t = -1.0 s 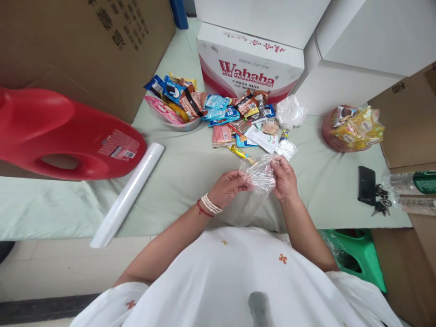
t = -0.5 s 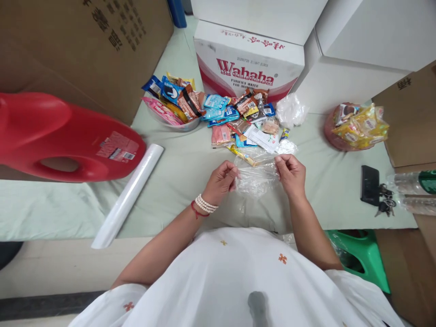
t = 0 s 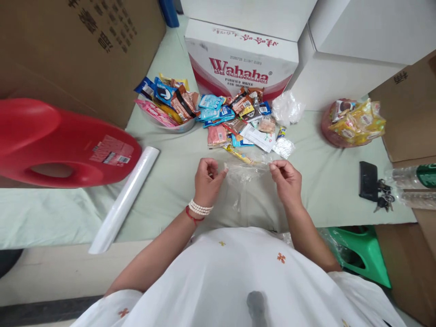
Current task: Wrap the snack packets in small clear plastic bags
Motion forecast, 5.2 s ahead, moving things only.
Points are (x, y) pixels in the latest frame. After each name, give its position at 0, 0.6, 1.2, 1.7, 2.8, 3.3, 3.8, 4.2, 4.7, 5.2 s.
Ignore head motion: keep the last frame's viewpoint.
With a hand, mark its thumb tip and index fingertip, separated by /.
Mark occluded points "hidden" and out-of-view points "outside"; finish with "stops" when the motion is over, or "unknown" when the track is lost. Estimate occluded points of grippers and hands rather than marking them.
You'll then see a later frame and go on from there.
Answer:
clear plastic wrap sheet: (247, 180) (247, 174) (240, 179) (224, 170) (218, 173) (229, 173) (244, 176) (239, 187) (253, 191) (250, 183)
left hand: (232, 169)/(221, 169) (245, 175)/(250, 182) (196, 157)/(195, 164) (175, 175)/(184, 196) (197, 174)/(199, 184) (182, 182)/(177, 170) (216, 199)/(220, 176) (211, 187)/(221, 180) (221, 193)/(219, 175) (207, 200)/(212, 173)
right hand: (271, 166)/(269, 167) (253, 181)/(252, 174) (281, 157)/(283, 162) (270, 166)/(261, 184) (244, 176)/(247, 181) (269, 187)/(271, 191) (277, 194)/(275, 197) (263, 183)/(265, 166) (275, 227)/(265, 230) (226, 217)/(217, 217)

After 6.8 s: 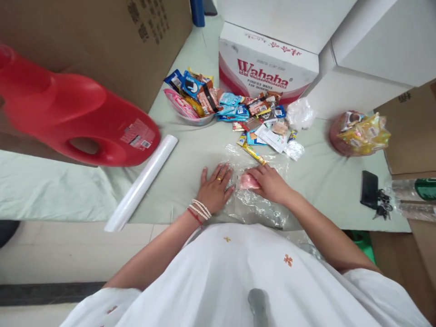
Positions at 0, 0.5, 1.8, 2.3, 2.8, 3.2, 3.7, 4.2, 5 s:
clear plastic wrap sheet: (253, 195) (253, 195) (255, 181) (250, 181) (251, 182) (247, 182) (260, 183) (263, 184) (279, 164)
pink snack packet: (249, 181) (247, 184) (259, 183) (259, 184) (258, 183) (259, 183) (264, 184) (265, 184) (280, 163)
left hand: (233, 186)/(235, 170) (233, 186)/(233, 170) (231, 177)/(238, 172) (239, 189)/(246, 186) (244, 173)/(248, 172) (234, 176)/(229, 167) (259, 194)/(261, 186) (256, 193)/(263, 186) (227, 190)/(236, 188)
right hand: (254, 189)/(248, 172) (246, 190)/(244, 177) (266, 164)/(266, 151) (267, 195)/(255, 194) (267, 191)/(254, 193) (267, 195)/(256, 193) (277, 194)/(268, 188) (277, 184)/(277, 186) (289, 170)/(284, 161)

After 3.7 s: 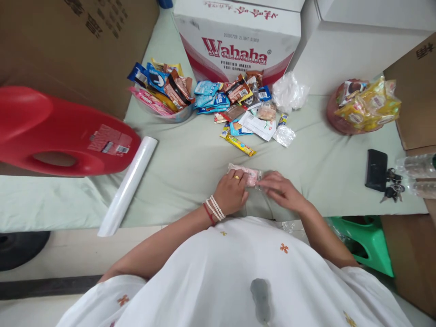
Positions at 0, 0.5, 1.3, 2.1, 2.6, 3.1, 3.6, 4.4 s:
clear plastic wrap sheet: (247, 176) (249, 176) (263, 154) (315, 108) stops
pink snack packet: (249, 177) (249, 178) (264, 154) (315, 108) stops
clear plastic wrap sheet: (284, 135) (284, 135) (284, 135) (284, 134) (285, 137) (253, 166) (250, 159) (219, 175)
left hand: (247, 188)/(249, 178) (243, 187)/(251, 178) (210, 187)/(220, 184) (201, 191)/(208, 189) (233, 175)/(238, 175) (251, 165)/(248, 163) (234, 162)/(230, 162) (223, 160)/(216, 163)
right hand: (265, 186)/(255, 181) (264, 176)/(264, 178) (276, 160)/(271, 149) (296, 130)/(298, 130) (294, 140)/(296, 141) (253, 168)/(251, 169) (272, 164)/(270, 164) (223, 182)/(221, 171)

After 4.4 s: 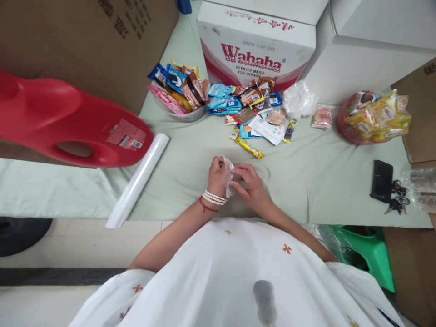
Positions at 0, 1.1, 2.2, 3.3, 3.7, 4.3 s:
clear plastic wrap sheet: (228, 175) (241, 168) (236, 165) (249, 174) stops
left hand: (233, 161)/(226, 163) (229, 168)/(223, 166) (242, 172)/(238, 176) (248, 176)/(244, 180) (229, 171)/(224, 173) (230, 184)/(226, 172)
right hand: (232, 182)/(230, 171) (245, 177)/(241, 178) (239, 171)/(240, 176) (253, 164)/(256, 167) (261, 169)/(263, 172) (260, 168)/(264, 171)

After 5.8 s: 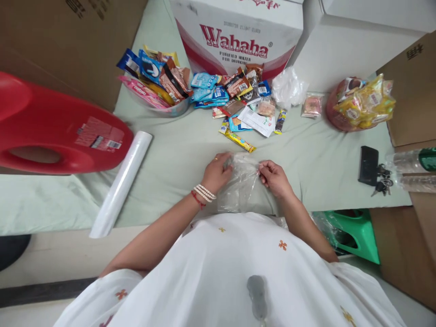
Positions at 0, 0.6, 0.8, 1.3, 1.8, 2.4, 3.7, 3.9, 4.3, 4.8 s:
clear plastic wrap sheet: (240, 183) (239, 181) (239, 178) (242, 183) (243, 183) (248, 183) (247, 182) (248, 180) (250, 166) (238, 159)
left hand: (232, 166)/(234, 153) (227, 159)/(217, 139) (225, 158)/(221, 146) (247, 145)/(242, 159) (252, 156)/(249, 158) (254, 158)/(251, 161) (252, 159)/(249, 163) (247, 157)/(241, 160) (217, 155)/(212, 159) (217, 147)/(209, 153)
right hand: (258, 166)/(260, 171) (258, 152)/(256, 152) (261, 155)/(257, 149) (256, 165)/(249, 157) (262, 165)/(251, 158) (261, 168)/(257, 158) (254, 158)/(252, 163) (262, 154)/(261, 160) (292, 142)/(288, 148) (253, 159)/(249, 163)

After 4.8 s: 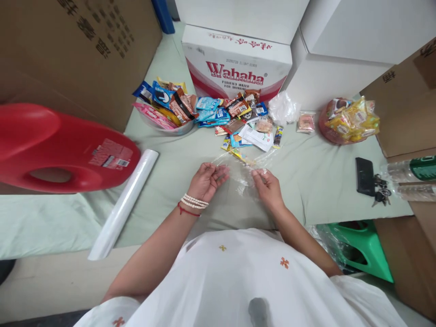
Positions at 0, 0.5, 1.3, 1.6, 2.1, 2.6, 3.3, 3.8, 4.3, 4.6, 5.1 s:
clear plastic wrap sheet: (240, 173) (232, 175) (230, 174) (237, 178) (239, 185) (243, 187) stops
blue snack packet: (215, 118) (215, 118) (215, 118) (215, 118) (215, 118) (215, 118) (215, 118) (211, 117) (288, 155) (288, 159) (286, 149)
left hand: (220, 162)/(213, 167) (226, 176)/(217, 179) (211, 185)/(207, 169) (213, 196)/(222, 197) (213, 192)/(213, 189) (207, 197)/(210, 186) (219, 192)/(223, 177) stops
right hand: (255, 172)/(251, 176) (243, 175)/(235, 181) (262, 170)/(257, 176) (271, 162)/(271, 169) (266, 173)/(269, 171) (240, 195)/(233, 183) (228, 124)/(224, 123) (221, 110)/(218, 110) (303, 155)/(297, 152) (295, 164)/(298, 152) (290, 153)/(290, 147)

